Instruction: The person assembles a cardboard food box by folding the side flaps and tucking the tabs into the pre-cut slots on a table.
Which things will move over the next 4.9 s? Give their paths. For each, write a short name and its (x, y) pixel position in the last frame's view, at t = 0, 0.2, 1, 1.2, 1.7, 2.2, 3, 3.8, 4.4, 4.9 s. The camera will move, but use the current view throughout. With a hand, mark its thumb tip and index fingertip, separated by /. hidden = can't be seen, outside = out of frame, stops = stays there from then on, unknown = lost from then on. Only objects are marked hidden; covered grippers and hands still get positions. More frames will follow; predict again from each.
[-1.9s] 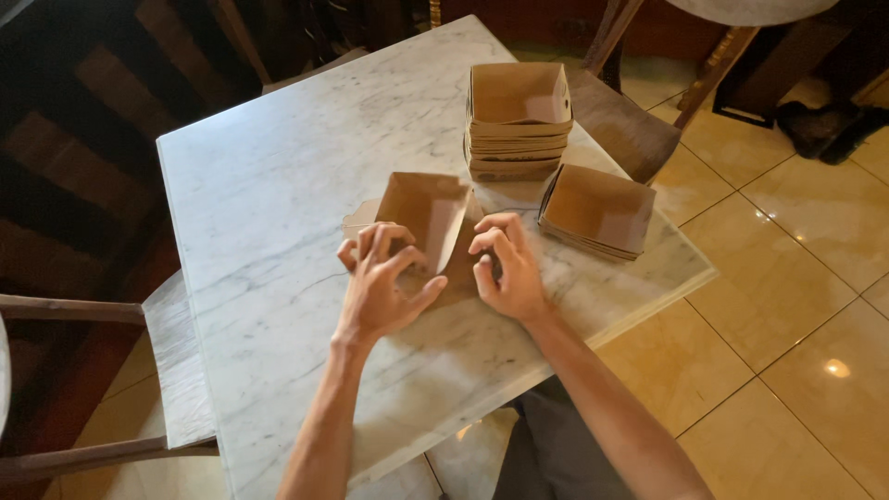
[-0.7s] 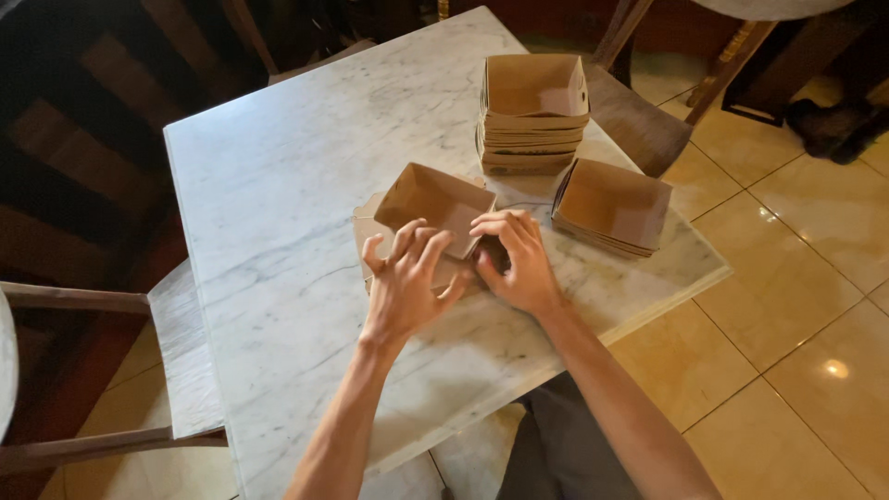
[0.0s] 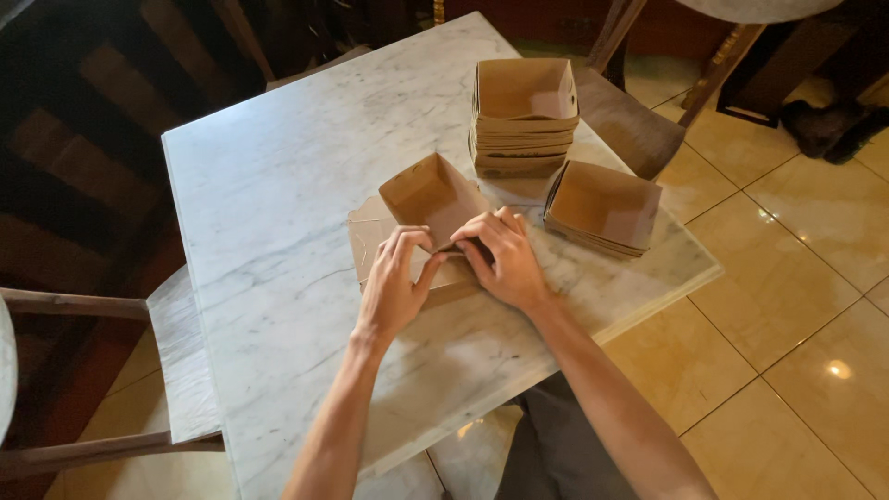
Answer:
brown cardboard food tray: (435, 206) (434, 203) (427, 207) (428, 206) (425, 205) (427, 203) (438, 214) (565, 183) (607, 193) (604, 199)
left hand: (443, 258)/(431, 250) (448, 256)/(446, 247) (435, 259)/(438, 257) (434, 260)/(430, 257) (426, 254)/(429, 253) (439, 265)/(402, 231) (418, 273)/(410, 243) (418, 270)/(421, 264) (436, 274)/(438, 271) (436, 274)/(438, 271)
right hand: (461, 243)/(456, 240) (452, 241)/(451, 238) (445, 236)/(454, 241) (444, 237)/(452, 242) (439, 236)/(450, 238) (452, 254)/(445, 242) (480, 231)/(476, 209) (563, 234)/(546, 154) (606, 240)/(590, 166) (561, 192)/(579, 153)

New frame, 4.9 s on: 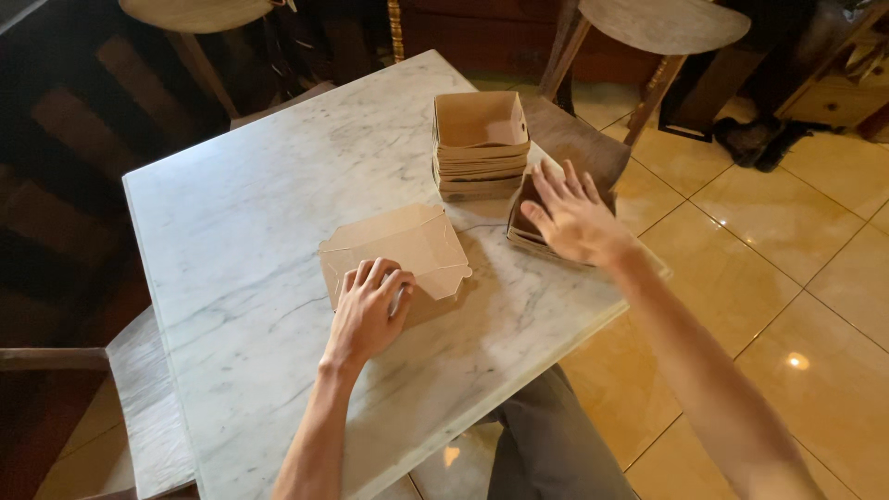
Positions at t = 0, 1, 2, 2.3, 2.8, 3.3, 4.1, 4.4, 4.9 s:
brown cardboard food tray: (558, 211) (567, 230) (567, 230) (567, 230) (566, 223) (547, 214) stops
left hand: (408, 292)/(410, 289) (410, 318)/(409, 280) (413, 315)/(408, 291) (414, 317)/(411, 290) (414, 318)/(411, 291) (415, 317)/(412, 290) (406, 291)/(407, 294) (387, 292)/(392, 292) (391, 289)/(399, 287)
right hand: (519, 207)/(533, 171) (443, 304)/(433, 276) (437, 297)/(441, 297) (440, 300)/(442, 293) (521, 251)/(538, 224) (542, 263)/(519, 236) (426, 296)/(424, 293) (428, 283)/(422, 281) (425, 281)/(420, 282)

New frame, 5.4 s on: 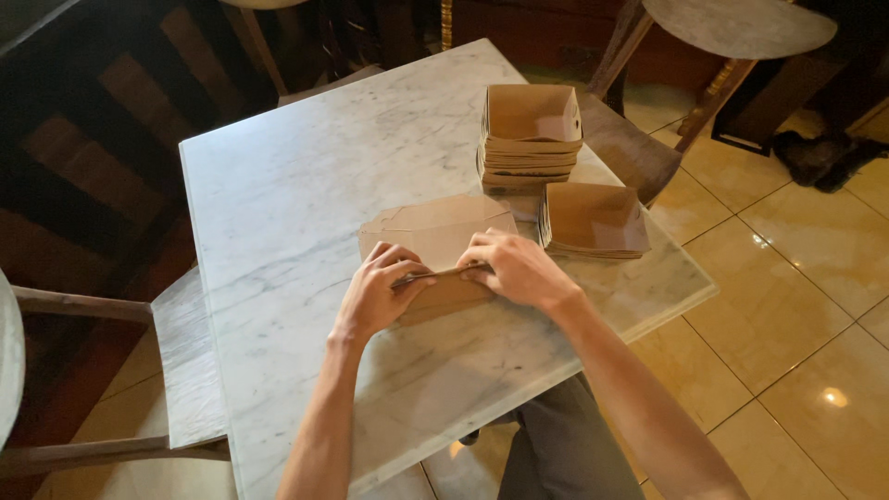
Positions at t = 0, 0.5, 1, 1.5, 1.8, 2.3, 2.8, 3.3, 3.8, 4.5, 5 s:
left hand: (429, 283)/(429, 273) (431, 282)/(425, 275) (432, 275)/(403, 262) (428, 272)/(408, 236) (427, 273)/(422, 259) (426, 274)/(423, 259) (427, 276)/(424, 259) (432, 300)/(444, 259) (421, 284)/(420, 287) (403, 293)/(417, 296) (437, 302)/(424, 311)
right hand: (465, 278)/(467, 272) (478, 281)/(469, 273) (470, 264)/(464, 243) (464, 267)/(463, 266) (437, 275)/(460, 260) (475, 275)/(475, 250) (493, 272)/(504, 246) (491, 283)/(497, 275) (475, 308)/(469, 287) (461, 285)/(468, 291) (458, 267)/(462, 274)

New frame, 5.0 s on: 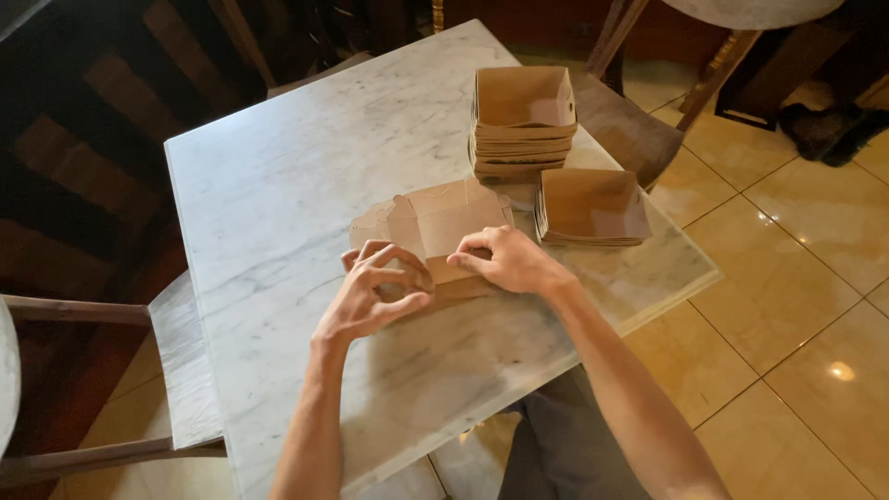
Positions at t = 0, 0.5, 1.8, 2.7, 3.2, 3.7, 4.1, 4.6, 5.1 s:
die-cut cardboard box blank: (449, 235) (447, 231) (448, 237) (445, 244) (443, 244) (443, 243) (441, 238) (429, 235) (430, 235)
left hand: (431, 298)/(418, 307) (444, 277)/(442, 263) (436, 334)/(423, 277) (413, 280)/(407, 274) (409, 300)/(408, 267) (415, 303)/(412, 262) (414, 301)/(426, 281) (456, 301)/(461, 275) (455, 304)/(462, 281)
right hand: (452, 261)/(457, 267) (454, 259)/(465, 250) (471, 271)/(467, 233) (428, 290)/(434, 281) (420, 292)/(430, 280) (420, 291)/(432, 272) (449, 304)/(444, 275) (486, 301)/(481, 277) (484, 260)/(484, 243)

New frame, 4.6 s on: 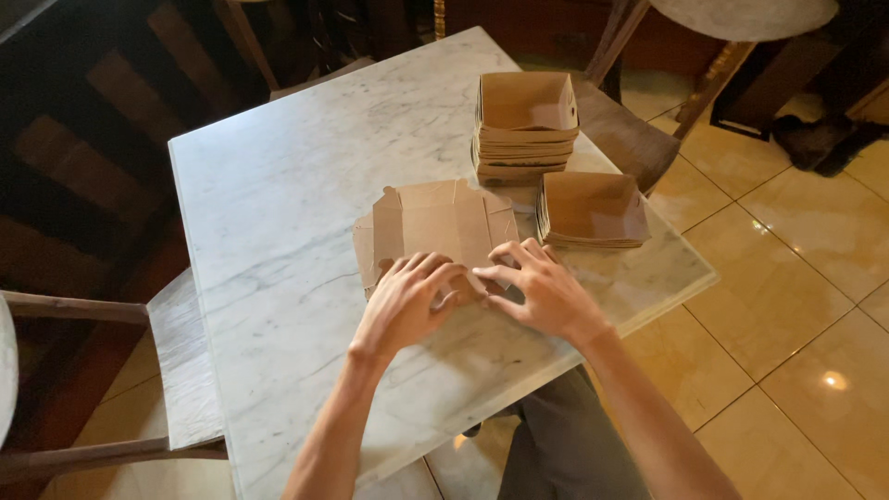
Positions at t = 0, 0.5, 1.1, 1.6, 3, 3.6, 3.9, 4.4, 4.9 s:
die-cut cardboard box blank: (432, 235) (432, 235) (431, 234) (435, 236) (440, 240) (447, 248) stops
left hand: (458, 301)/(463, 274) (457, 303)/(464, 281) (456, 304)/(462, 288) (473, 315)/(472, 264) (421, 276)/(412, 277) (426, 277)/(414, 247) (422, 283)/(424, 267) (428, 284)/(425, 266) (407, 290)/(397, 240)
right hand: (488, 300)/(482, 277) (485, 261)/(485, 244) (476, 266)/(484, 250) (482, 285)/(488, 281) (451, 279)/(449, 266) (463, 275)/(465, 250) (444, 271)/(462, 264) (463, 279)/(461, 250) (491, 269)/(474, 240)

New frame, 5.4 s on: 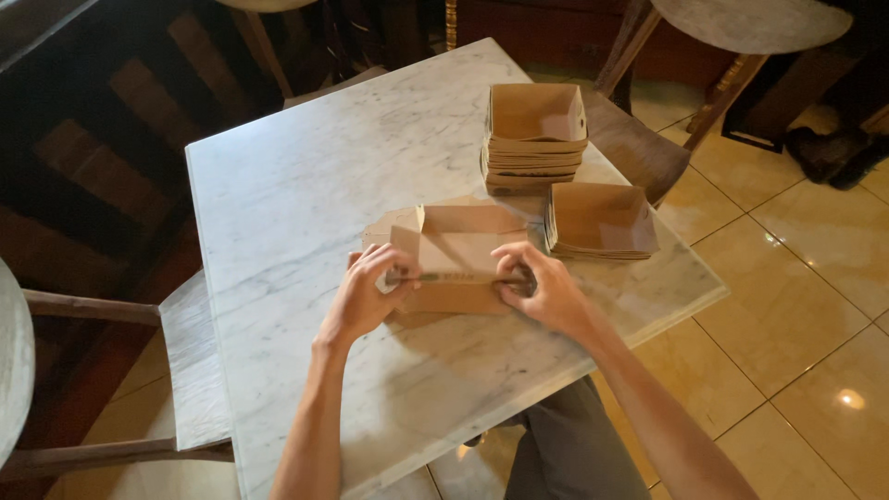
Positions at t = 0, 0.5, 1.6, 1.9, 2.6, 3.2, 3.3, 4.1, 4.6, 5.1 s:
die-cut cardboard box blank: (456, 251) (473, 246) (458, 245) (456, 243) (455, 252) stops
left hand: (417, 289)/(415, 275) (447, 302)/(452, 295) (449, 307)/(447, 284) (445, 284)/(443, 281) (450, 278)/(439, 256) (445, 287)/(447, 270) (447, 286)/(449, 270) (434, 320)/(417, 301) (418, 286)/(409, 282) (413, 292)/(405, 262)
right hand: (499, 295)/(493, 257) (461, 319)/(462, 302) (466, 297)/(467, 294) (464, 280)/(464, 276) (470, 280)/(468, 246) (463, 290)/(465, 257) (470, 287)/(466, 253) (468, 268)/(473, 270) (457, 310)/(445, 276) (423, 288)/(432, 280)

